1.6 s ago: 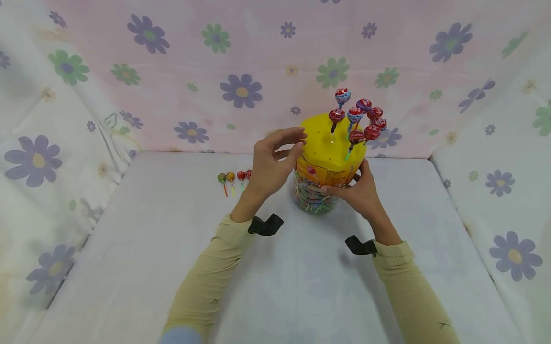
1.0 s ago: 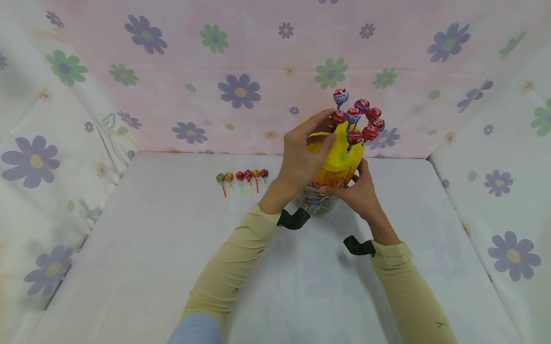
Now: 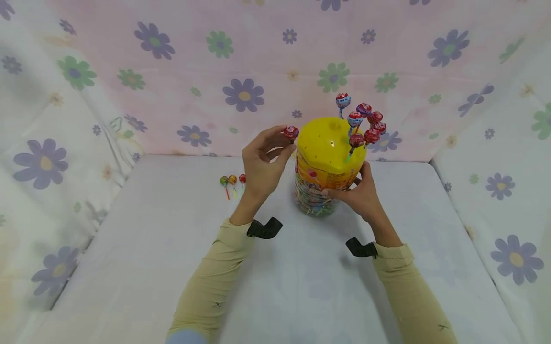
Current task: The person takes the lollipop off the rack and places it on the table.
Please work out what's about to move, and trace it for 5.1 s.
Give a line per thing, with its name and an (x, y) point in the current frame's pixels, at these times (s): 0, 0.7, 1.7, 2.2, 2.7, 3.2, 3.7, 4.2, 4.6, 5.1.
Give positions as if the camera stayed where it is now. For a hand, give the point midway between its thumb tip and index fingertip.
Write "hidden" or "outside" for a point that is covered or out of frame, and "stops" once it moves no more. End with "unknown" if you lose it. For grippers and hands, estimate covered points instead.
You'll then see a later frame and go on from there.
dark red lollipop with yellow stick: (291, 133) (242, 162) (211, 180) stops
blue lollipop with yellow stick: (343, 101) (343, 101) (343, 101) (343, 101) (343, 101) (343, 101) (343, 101) (343, 101) (343, 101) (326, 88)
left hand: (285, 137) (237, 166) (207, 184) (210, 184) (209, 180) (240, 159) (283, 134) (310, 118) (332, 107) (318, 96)

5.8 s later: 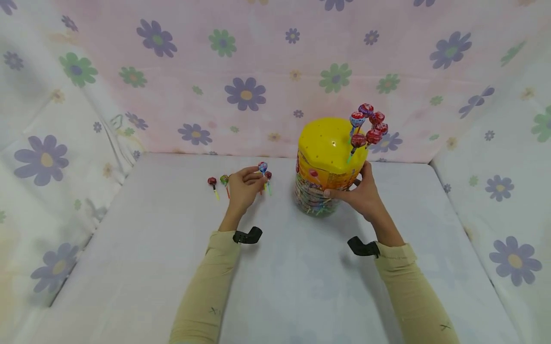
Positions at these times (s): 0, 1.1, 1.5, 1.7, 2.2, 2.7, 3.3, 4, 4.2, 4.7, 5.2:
blue lollipop with yellow stick: (263, 168) (266, 191) stops
dark red lollipop with green stick: (358, 141) (358, 141) (358, 141) (358, 141) (358, 141) (359, 141) (326, 136) (257, 182) (256, 188) stops
left hand: (258, 173) (259, 193) (263, 181) (279, 168) (330, 153) (354, 143) (321, 140) (254, 185) (251, 191) (250, 192) (254, 187)

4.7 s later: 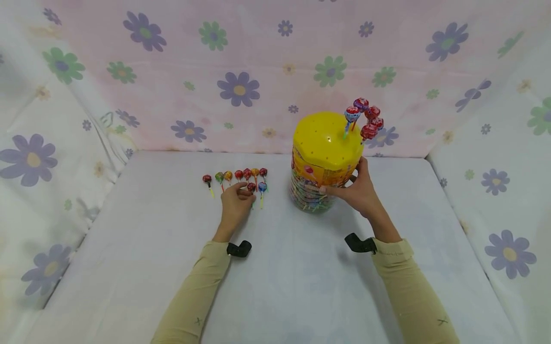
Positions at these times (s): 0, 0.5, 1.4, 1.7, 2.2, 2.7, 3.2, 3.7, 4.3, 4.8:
blue lollipop with blue stick: (351, 115) (351, 115) (351, 115) (353, 115) (352, 103) (283, 122) (247, 160) (241, 185) stops
left hand: (246, 190) (249, 185) (329, 129) (342, 116) (345, 107) (280, 124) (242, 161) (236, 188) (237, 190) (252, 180)

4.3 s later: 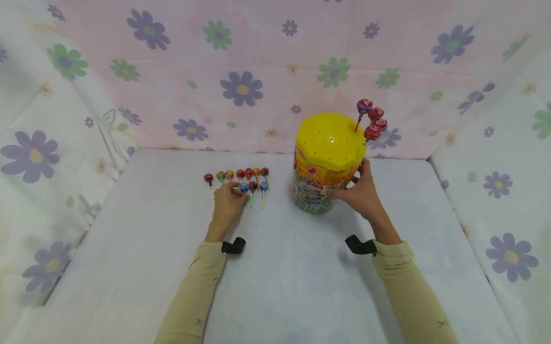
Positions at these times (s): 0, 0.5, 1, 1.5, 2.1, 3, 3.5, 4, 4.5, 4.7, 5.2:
purple lollipop with red stick: (364, 107) (364, 107) (364, 107) (364, 107) (362, 96) (233, 171) (235, 186) stops
left hand: (239, 189) (254, 180) (308, 143) (350, 113) (356, 100) (229, 172) (231, 188) (229, 189) (269, 175) (304, 165) (358, 135)

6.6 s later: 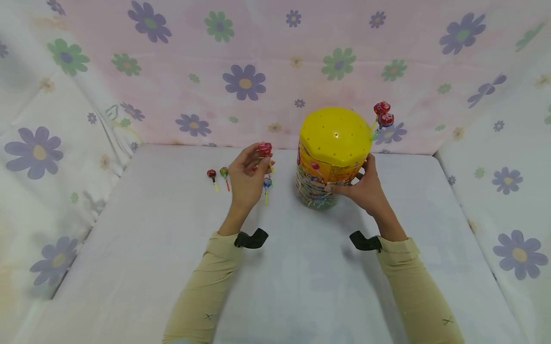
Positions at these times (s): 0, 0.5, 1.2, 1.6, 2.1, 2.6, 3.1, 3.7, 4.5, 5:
red lollipop with yellow stick: (264, 150) (227, 178) (230, 185) stops
purple lollipop with green stick: (386, 120) (386, 120) (386, 120) (386, 120) (386, 120) (386, 120) (387, 121) (391, 110) (232, 139) (219, 182)
left hand: (260, 151) (223, 179) (224, 186) (223, 182) (274, 153) (363, 132) (381, 120) (382, 111) (229, 140) (214, 183)

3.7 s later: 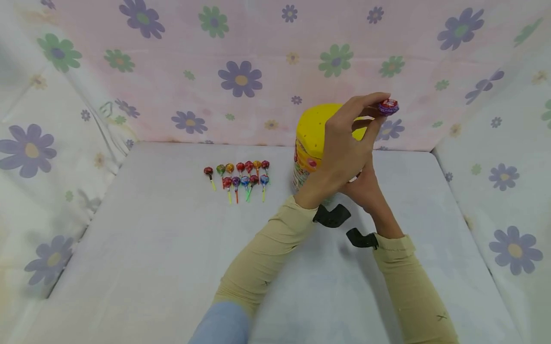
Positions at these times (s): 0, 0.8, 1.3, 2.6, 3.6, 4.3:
purple lollipop with green stick: (388, 107) (228, 136) (216, 180) hidden (218, 185) (218, 185)
red lollipop with yellow stick: (379, 105) (379, 105) (379, 105) (379, 105) (388, 89) (217, 159)
left hand: (379, 108) (225, 137) (210, 181) (251, 154) (383, 91) (214, 158)

